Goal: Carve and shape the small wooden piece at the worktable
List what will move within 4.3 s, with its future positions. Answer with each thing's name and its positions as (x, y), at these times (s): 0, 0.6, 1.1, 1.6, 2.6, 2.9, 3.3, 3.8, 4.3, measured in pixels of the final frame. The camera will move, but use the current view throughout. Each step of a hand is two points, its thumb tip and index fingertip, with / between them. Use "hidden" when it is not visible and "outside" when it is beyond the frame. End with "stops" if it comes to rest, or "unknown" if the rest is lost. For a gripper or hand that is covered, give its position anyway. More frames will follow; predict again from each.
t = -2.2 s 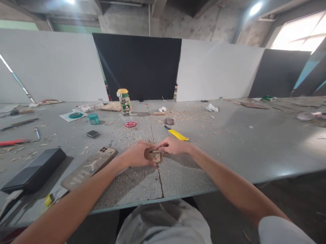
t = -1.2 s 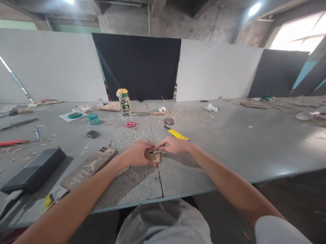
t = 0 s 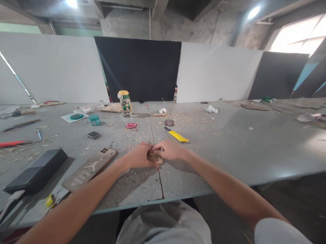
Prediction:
slim carving knife: (157, 150) (159, 150) (162, 151) (161, 151) (159, 150) (160, 150) (155, 151) (160, 151) (164, 151)
right hand: (155, 153)/(149, 155) (159, 151)/(153, 152) (164, 153)/(158, 151) (164, 153)/(158, 152) (159, 153)/(154, 152) (161, 153)/(155, 152) (156, 154)/(148, 154) (162, 154)/(157, 153) (164, 153)/(159, 153)

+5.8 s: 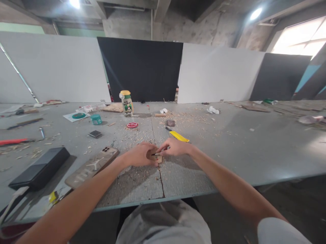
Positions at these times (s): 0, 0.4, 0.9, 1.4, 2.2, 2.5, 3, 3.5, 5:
right hand: (161, 155)/(157, 154) (165, 154)/(160, 154) (164, 154)/(159, 153) (157, 158)/(151, 157) (162, 155)/(156, 153) (160, 154)/(155, 153) (161, 154)/(156, 154) (161, 155)/(155, 154) (166, 156)/(161, 156)

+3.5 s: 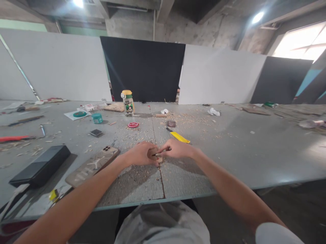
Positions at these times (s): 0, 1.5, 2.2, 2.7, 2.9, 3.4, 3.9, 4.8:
left hand: (160, 166)/(154, 157) (153, 166)/(154, 155) stops
right hand: (162, 156)/(156, 155) (167, 157)/(162, 156) (166, 156)/(161, 155) (163, 156)/(159, 154) (156, 160)/(152, 162) (160, 156)/(155, 156) (164, 157)/(159, 156) (164, 156)/(158, 155)

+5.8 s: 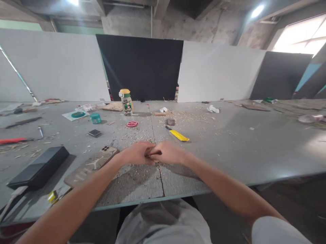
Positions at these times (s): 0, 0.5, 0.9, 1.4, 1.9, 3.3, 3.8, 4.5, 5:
slim carving knife: (155, 153) (162, 148) (158, 151) (160, 150) (156, 150) (161, 152) stops
right hand: (154, 158)/(149, 160) (164, 150)/(159, 149) (156, 155)/(150, 155) (159, 153)/(156, 153) (155, 154)/(150, 153) (160, 157)/(155, 156) stops

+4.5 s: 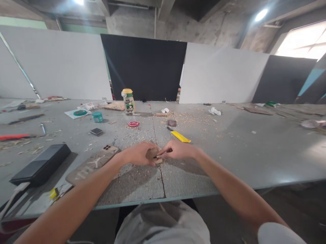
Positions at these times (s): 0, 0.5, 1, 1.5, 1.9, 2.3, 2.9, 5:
slim carving knife: (164, 153) (162, 153) (162, 151) (160, 152) (161, 151) (157, 153) (156, 153) hidden
left hand: (155, 166)/(152, 156) (153, 165)/(152, 157) (154, 166)/(154, 156) (155, 168)/(158, 157) (155, 168)/(150, 158) (156, 167)/(156, 158) (154, 167)/(157, 158) (155, 168)/(158, 142)
right hand: (161, 158)/(157, 158) (160, 157)/(156, 156) (160, 155)/(155, 154) (159, 156)/(154, 156) (160, 155)/(157, 154) (154, 154)/(149, 157) (154, 156)/(148, 158) unknown

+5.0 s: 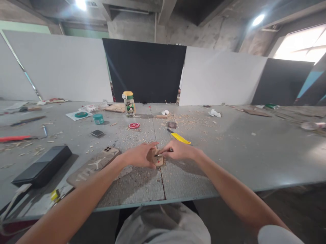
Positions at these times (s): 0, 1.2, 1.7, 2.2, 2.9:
smartphone in a beige case: (95, 167) (96, 167) (96, 160) (115, 146) (134, 148)
left hand: (155, 170)/(158, 143) (115, 153)/(114, 140) (104, 154)/(100, 138) (108, 140)/(126, 135) (126, 136)/(143, 137)

